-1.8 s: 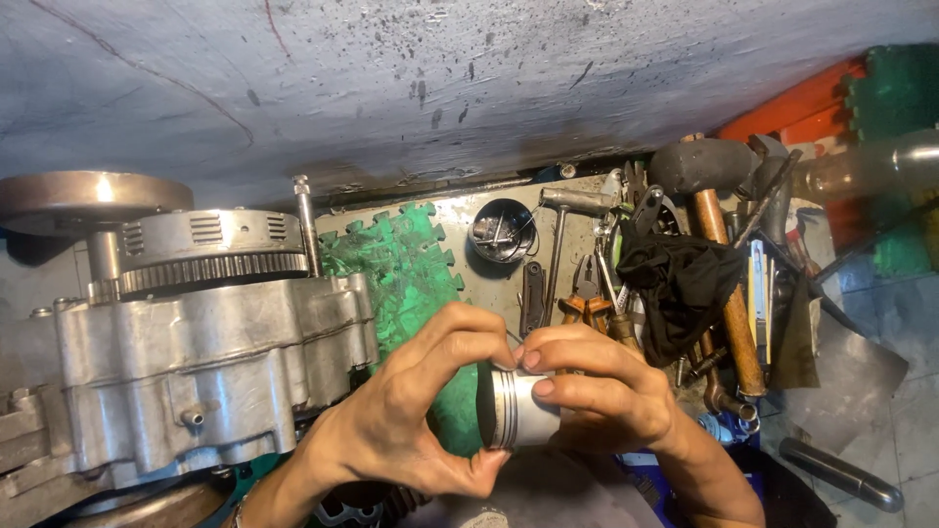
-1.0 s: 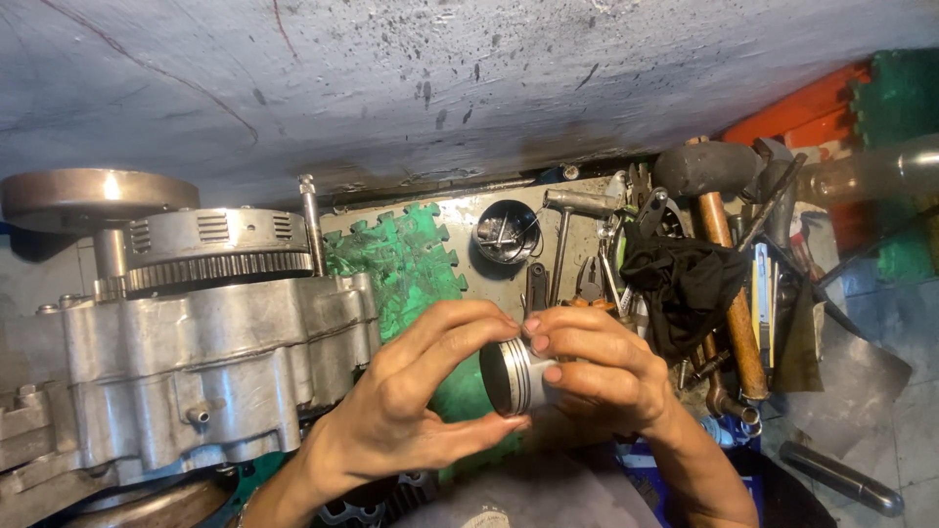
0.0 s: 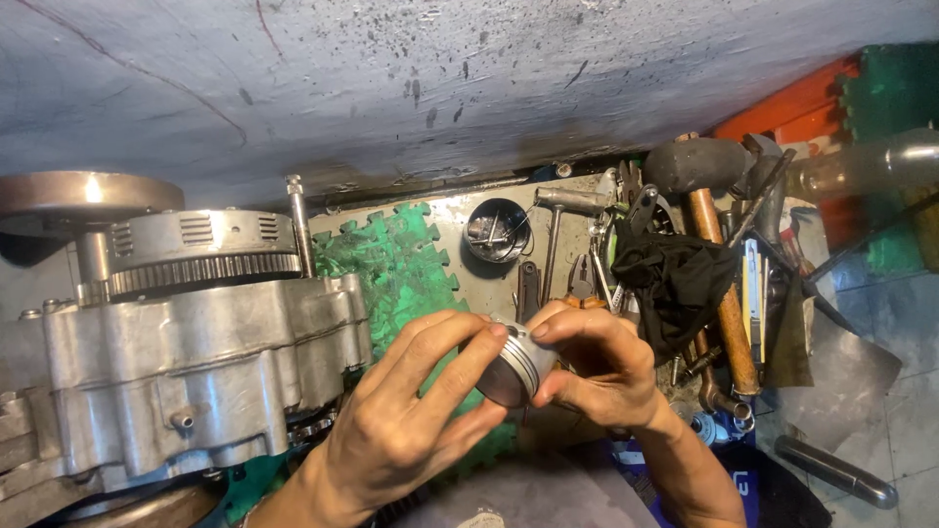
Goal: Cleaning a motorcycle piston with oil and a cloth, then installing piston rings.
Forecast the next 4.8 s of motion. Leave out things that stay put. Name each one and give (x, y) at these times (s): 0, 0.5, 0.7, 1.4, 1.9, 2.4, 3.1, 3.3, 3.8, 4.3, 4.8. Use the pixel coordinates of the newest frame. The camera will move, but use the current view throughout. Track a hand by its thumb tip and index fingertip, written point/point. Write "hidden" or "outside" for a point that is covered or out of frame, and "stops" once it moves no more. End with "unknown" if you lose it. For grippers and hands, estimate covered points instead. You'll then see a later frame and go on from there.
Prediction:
silver motorcycle piston: (515, 367) (522, 360) (514, 362) (481, 335) (472, 347) (478, 360) (487, 361) (486, 367) (488, 344) (484, 342) (487, 350)
left hand: (495, 411)/(495, 329) (501, 388)/(523, 354) (510, 411)/(496, 331) (489, 379)/(471, 289) (510, 404)/(456, 303) (519, 419)/(458, 317) (523, 429)/(478, 322) (527, 429)/(493, 305) (506, 385)/(481, 290) (518, 386)/(459, 281) (508, 374)/(470, 297)
right hand: (541, 399)/(544, 333) (538, 406)/(562, 363) (530, 408)/(548, 367) (532, 327)/(547, 291) (520, 385)/(524, 325) (524, 382)/(532, 338) (542, 379)/(533, 318) (538, 377)/(527, 312) (537, 384)/(527, 319) (534, 360)/(526, 315) (527, 353)/(544, 333)

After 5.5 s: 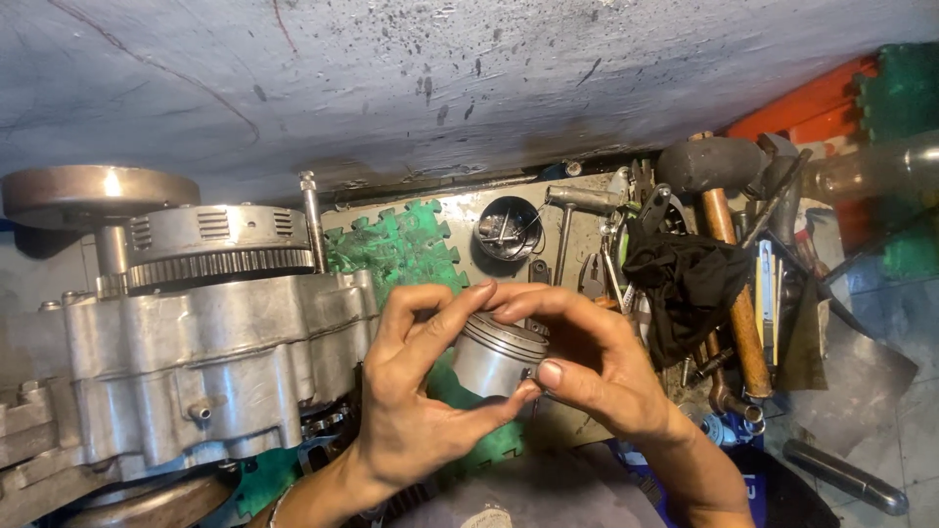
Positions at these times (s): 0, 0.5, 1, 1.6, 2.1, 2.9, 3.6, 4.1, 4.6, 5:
silver motorcycle piston: (499, 355) (522, 368) (538, 370) (522, 361) (524, 367) (525, 383) (524, 384) (488, 325) (493, 333) (501, 347)
left hand: (525, 390)/(484, 286) (493, 396)/(521, 318) (518, 393)/(502, 349) (485, 373)/(478, 354) (472, 369)/(469, 357) (483, 394)/(485, 361) (487, 395)/(475, 368) (490, 370)/(462, 289) (493, 376)/(460, 298) (509, 397)/(468, 316)
right hand: (549, 371)/(512, 317) (539, 375)/(543, 336) (606, 374)/(553, 334) (549, 359)/(517, 333) (552, 354)/(523, 338) (530, 405)/(503, 343) (538, 415)/(503, 346) (529, 370)/(505, 293) (530, 363)/(512, 304) (542, 378)/(516, 313)

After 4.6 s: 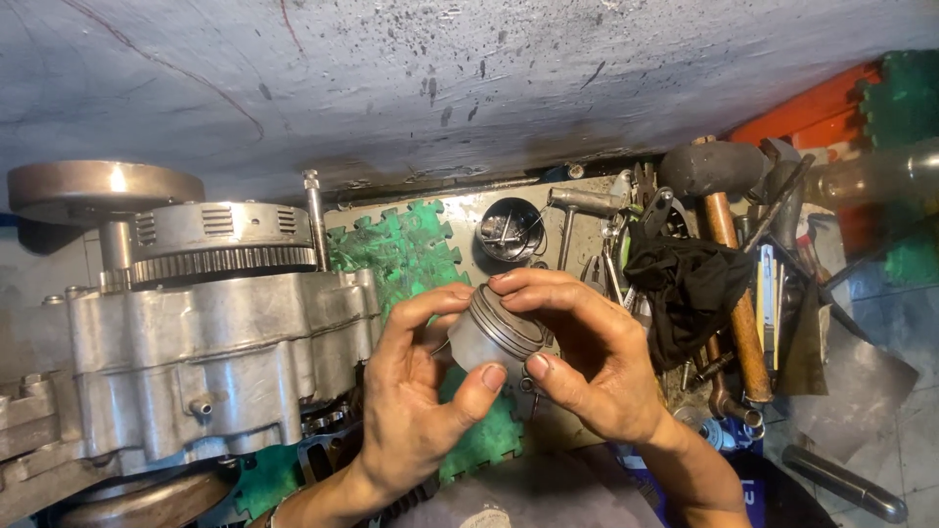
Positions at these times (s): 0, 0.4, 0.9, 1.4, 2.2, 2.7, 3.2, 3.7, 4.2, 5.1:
silver motorcycle piston: (494, 334) (502, 349) (506, 344) (506, 343) (472, 327) (474, 330) (478, 329) (475, 334) (473, 338) (488, 348)
thin dark piston ring: (508, 323) (512, 334) (513, 331) (513, 328) (476, 308) (480, 311) (484, 310) (481, 315) (483, 322) (496, 333)
left hand: (494, 377)/(461, 299) (510, 399)/(469, 316) (519, 394)/(468, 328) (514, 390)/(478, 329) (494, 352)/(448, 324) (497, 356)/(477, 336) (498, 354)/(485, 338) (498, 355)/(467, 345) (500, 367)/(441, 340) (509, 378)/(489, 380)
right hand: (532, 365)/(514, 305) (544, 380)/(518, 315) (540, 373)/(521, 315) (532, 368)/(527, 313) (521, 332)/(536, 307) (522, 342)/(529, 320) (522, 341)/(531, 315) (518, 333)/(530, 310) (526, 326)/(538, 314) (528, 363)/(536, 341)

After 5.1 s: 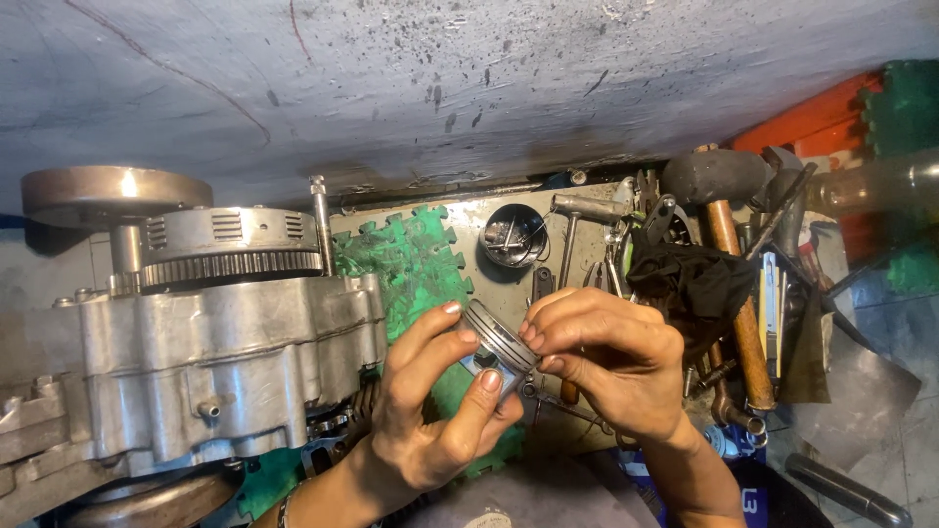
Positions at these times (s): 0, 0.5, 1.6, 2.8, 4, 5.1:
silver motorcycle piston: (493, 351) (491, 354) (403, 349) (520, 364) (515, 374) (522, 392)
left hand: (514, 381)/(495, 383) (511, 393)/(463, 354) (400, 376)/(410, 297) (516, 433)/(494, 311) (526, 424)/(494, 320) (530, 444)/(507, 339)
right hand: (533, 367)/(542, 345) (540, 352)/(542, 341) (546, 375)/(542, 363) (540, 411)/(538, 291) (534, 427)/(568, 362) (534, 424)/(562, 351)

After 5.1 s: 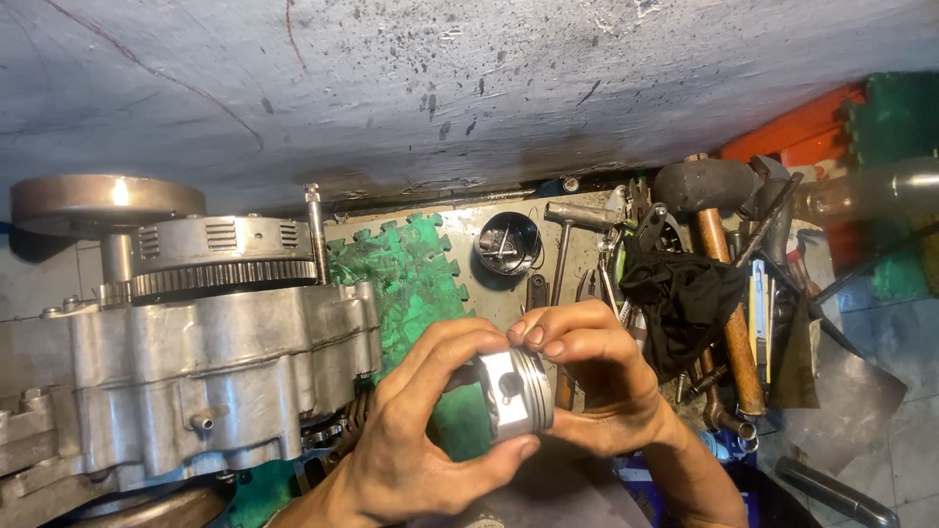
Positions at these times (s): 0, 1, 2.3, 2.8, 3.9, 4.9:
silver motorcycle piston: (515, 393) (485, 359) (477, 351) (463, 349) (479, 372) (505, 384)
thin dark piston ring: hidden (501, 348) (481, 332) (475, 333) (482, 370) (512, 379)
left hand: (523, 445)/(500, 340) (513, 398)/(469, 313) (503, 375)/(458, 334) (497, 373)/(423, 312) (481, 421)/(473, 356) (503, 385)/(512, 392)
right hand: (527, 426)/(555, 352) (515, 396)/(522, 335) (519, 361)/(530, 339) (525, 361)/(534, 337) (530, 368)/(520, 339) (551, 376)/(555, 362)

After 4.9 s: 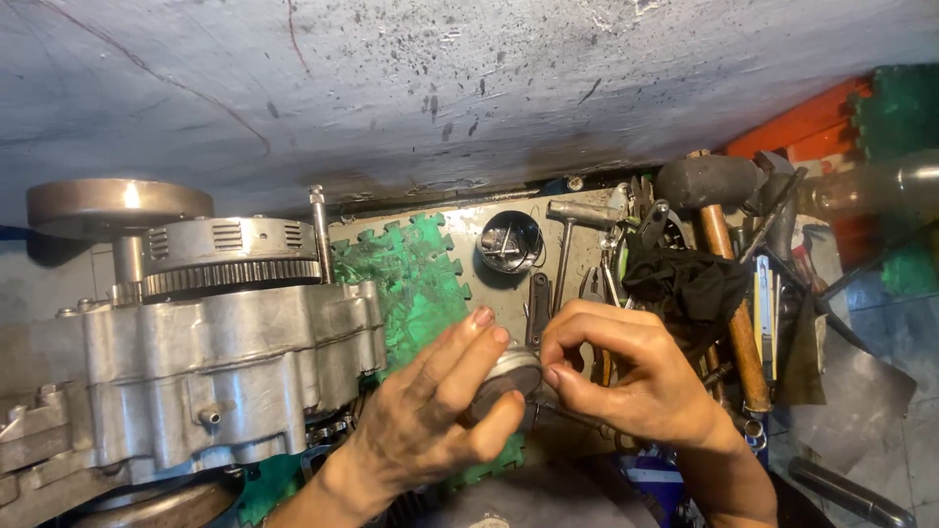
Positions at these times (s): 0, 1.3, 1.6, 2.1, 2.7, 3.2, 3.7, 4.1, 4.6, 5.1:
silver motorcycle piston: (503, 384) (492, 347) (491, 334) (500, 389) (480, 375) (479, 354) (464, 337) (486, 340) (487, 351) (505, 379)
thin dark piston ring: (511, 380) (500, 345) (500, 332) (510, 386) (528, 351) (555, 215) (540, 234) (514, 251) stops
left hand: (503, 386)/(510, 392) (490, 386)/(471, 312) (495, 377)/(475, 294) (509, 433)/(507, 341) (496, 405)/(491, 337) (502, 374)/(484, 316) (476, 362)/(468, 307) (487, 375)/(459, 304) (492, 396)/(461, 308) (517, 432)/(491, 333)
right hand: (550, 376)/(553, 362) (552, 349)/(546, 342) (527, 328)/(528, 309) (517, 367)/(516, 348) (544, 346)/(540, 337) (584, 220)/(589, 209) (570, 236)/(572, 217) (529, 347)/(521, 310) (524, 377)/(516, 334) (529, 406)/(551, 355)

